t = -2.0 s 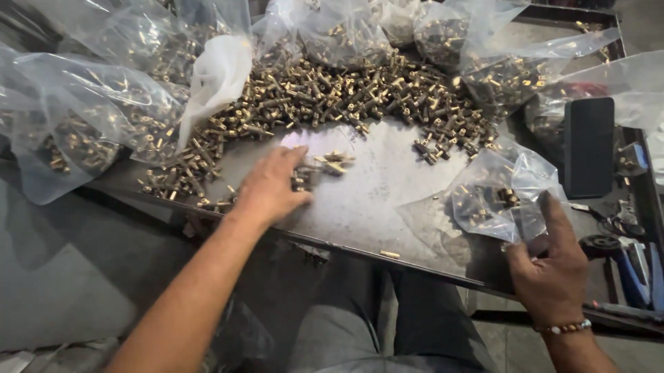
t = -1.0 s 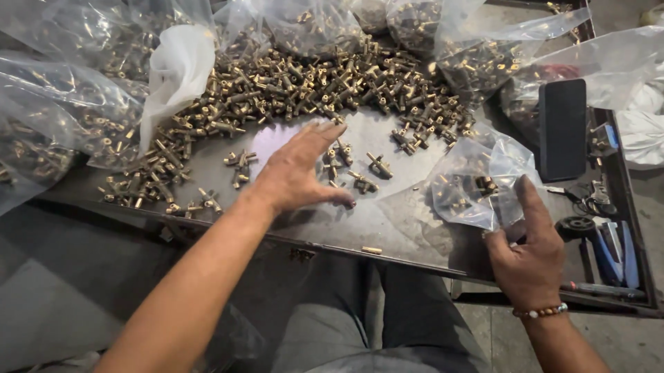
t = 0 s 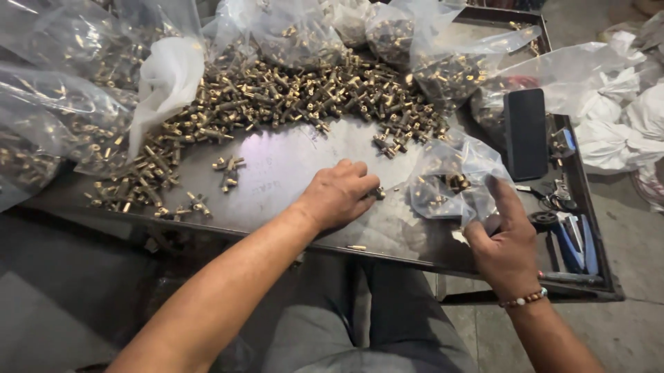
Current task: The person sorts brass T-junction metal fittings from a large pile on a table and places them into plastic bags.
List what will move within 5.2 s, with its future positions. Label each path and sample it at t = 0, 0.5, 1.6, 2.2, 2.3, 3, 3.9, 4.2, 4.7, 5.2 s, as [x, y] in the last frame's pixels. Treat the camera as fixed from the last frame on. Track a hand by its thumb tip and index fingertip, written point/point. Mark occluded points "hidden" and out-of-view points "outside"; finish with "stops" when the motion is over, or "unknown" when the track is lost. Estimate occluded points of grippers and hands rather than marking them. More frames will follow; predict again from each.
clear plastic bag of brass fittings: [454, 180] [458, 181] hidden [491, 170] [489, 165] [437, 184] [444, 187] stops
handful of brass T-fittings: [365, 191] [327, 178] [499, 129] [482, 166] hidden hidden hidden hidden hidden hidden
handful of brass T-fittings: hidden hidden hidden hidden hidden [172, 201] [328, 199] [328, 199] [332, 192] [338, 192]
left hand: [370, 201]/[373, 187] [341, 177]/[330, 161] [521, 136]/[508, 126] [440, 182]/[442, 178] [437, 189]/[438, 183] [193, 212]/[163, 175] [236, 169]/[236, 148] [290, 172]/[279, 149] [328, 218]/[322, 146] [331, 221]/[326, 130]
right hand: [471, 222]/[492, 177] [474, 223]/[498, 176] [470, 208]/[476, 149] [512, 182]/[508, 127] [514, 177]/[524, 115] [447, 215]/[468, 173] [450, 216]/[473, 170] stops

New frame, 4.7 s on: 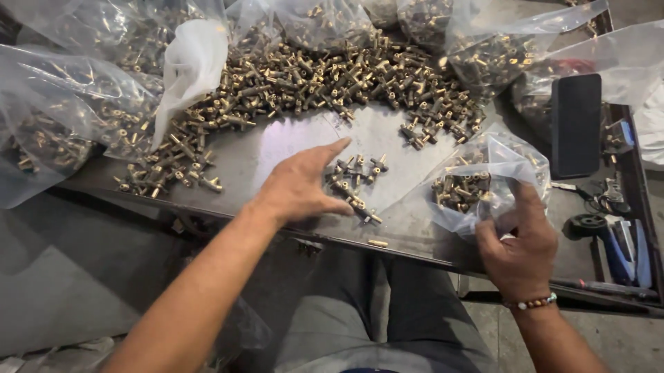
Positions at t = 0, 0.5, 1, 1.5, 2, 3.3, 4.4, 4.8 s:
handful of brass T-fittings: [356, 184] [362, 185] [363, 185] [380, 187] [385, 194] [342, 169] [358, 199] [389, 216]
left hand: [351, 212]/[347, 137] [353, 215]/[352, 120] [352, 211]/[352, 134] [389, 211]/[399, 167] [385, 223]/[402, 175] [363, 181]/[358, 174] [373, 221]/[377, 194] [387, 235]/[397, 211]
right hand: [485, 217]/[515, 171] [485, 217]/[514, 171] [485, 216]/[516, 171] [497, 213]/[512, 160] [499, 214]/[508, 157] [502, 215]/[514, 152] stops

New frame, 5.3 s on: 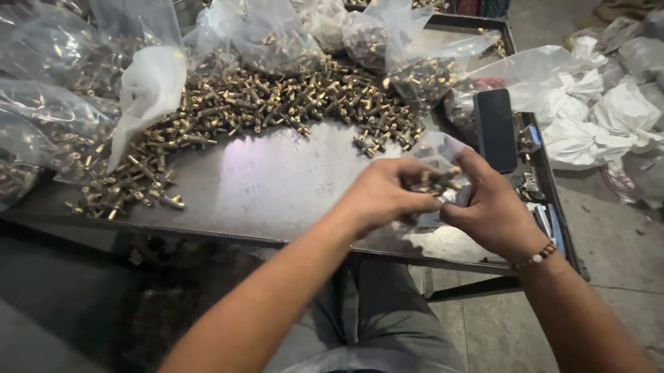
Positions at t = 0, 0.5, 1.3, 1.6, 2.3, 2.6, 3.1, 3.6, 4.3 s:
clear plastic bag of brass fittings: [438, 171] [432, 178] [439, 109] [429, 4] [390, 41] [391, 42] [388, 56] [377, 49] [377, 49]
left hand: [432, 205]/[435, 182] [397, 192]/[383, 177] [417, 24]/[410, 59] outside [376, 9]/[371, 7] [395, 59]/[372, 1] [272, 59]/[271, 51] [153, 83]/[170, 70] [139, 75]/[126, 51]
right hand: [439, 204]/[440, 145] [457, 197]/[459, 145] [500, 97]/[503, 54] outside [411, 29]/outside [415, 13]/[415, 12] [418, 44]/[434, 0] [355, 185]/[359, 143] [335, 226]/[333, 198]

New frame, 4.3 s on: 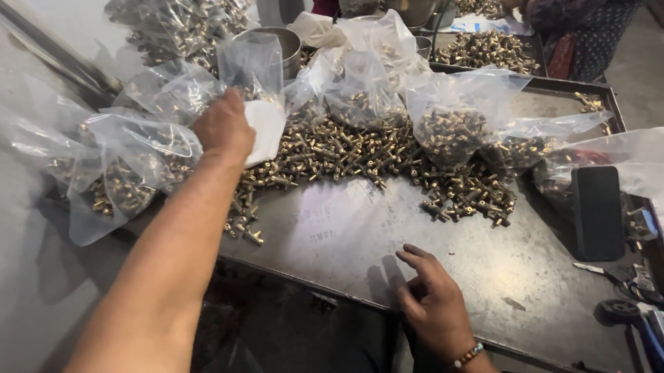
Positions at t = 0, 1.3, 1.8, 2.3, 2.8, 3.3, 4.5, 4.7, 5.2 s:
flat clear plastic bag: hidden hidden [243, 121] [379, 208] [402, 239] [444, 250] [535, 273] [547, 276] [558, 277]
left hand: [244, 122]/[237, 103] [259, 111]/[256, 112] [243, 84]/[246, 84] [415, 127]/[417, 112] [417, 182]/[412, 178] [409, 195]/[411, 172] [458, 259]/[476, 253] [473, 227]/[478, 216] [517, 212]/[513, 186]
right hand: [398, 284]/[400, 255] [396, 285]/[399, 258] [397, 285]/[398, 256] [388, 314]/[436, 242] [479, 284]/[483, 259] [512, 289]/[501, 285] [513, 283]/[516, 269] [521, 304]/[503, 282] [524, 301]/[526, 285]

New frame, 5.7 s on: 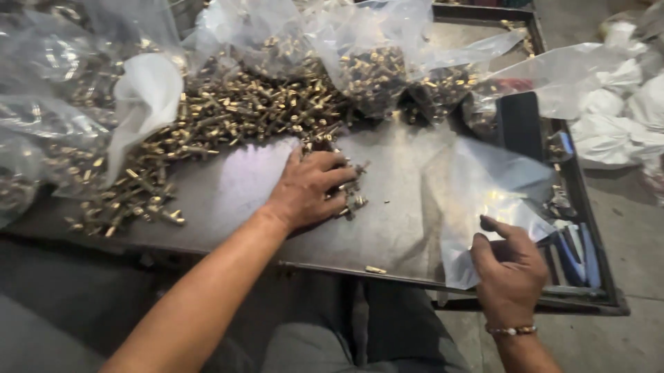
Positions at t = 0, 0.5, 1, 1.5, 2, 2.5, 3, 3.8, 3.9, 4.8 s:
flat clear plastic bag: [488, 205] [485, 210] [484, 210] [487, 210] [485, 209] [483, 209] [481, 212] [464, 214] [461, 210] [457, 212]
handful of brass T-fittings: [340, 184] [264, 186] [329, 225] [329, 225] [341, 219] [349, 222] [345, 222] [361, 221] [356, 214] [393, 216]
left hand: [347, 202]/[352, 175] [273, 189]/[271, 157] [301, 243]/[300, 196] [283, 237]/[284, 206] [336, 233]/[334, 197] [376, 263]/[371, 259] [335, 225]/[329, 215] [379, 237]/[366, 213] [373, 224]/[358, 208] [372, 202]/[378, 181]
right hand: [478, 237]/[485, 221] [459, 239]/[475, 219] [458, 238]/[475, 220] [458, 240]/[475, 220] [456, 238]/[472, 218] [456, 239]/[471, 220] [456, 240]/[470, 219] [440, 236]/[444, 210] [412, 234]/[427, 210] [405, 240]/[419, 186]

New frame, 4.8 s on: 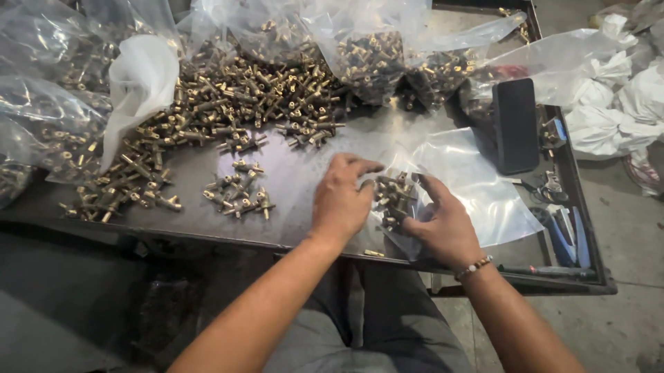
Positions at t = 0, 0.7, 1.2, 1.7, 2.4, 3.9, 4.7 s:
flat clear plastic bag: [456, 195] [459, 176] [438, 181] [447, 182] [443, 181] [427, 183] [429, 181]
handful of brass T-fittings: [238, 193] [238, 193] [229, 196] [310, 212] [324, 208] [359, 219] [337, 213]
left hand: [374, 185]/[380, 164] [403, 135]/[410, 106] [272, 204]/[253, 157] [297, 231]/[301, 183] [262, 200]/[245, 193] [370, 232]/[375, 197] [352, 243]/[353, 197]
right hand: [405, 223]/[419, 171] [477, 180]/[501, 115] [424, 221]/[451, 166] [442, 217]/[467, 178] [439, 216]/[469, 177] [426, 212]/[444, 168] [432, 213]/[455, 163]

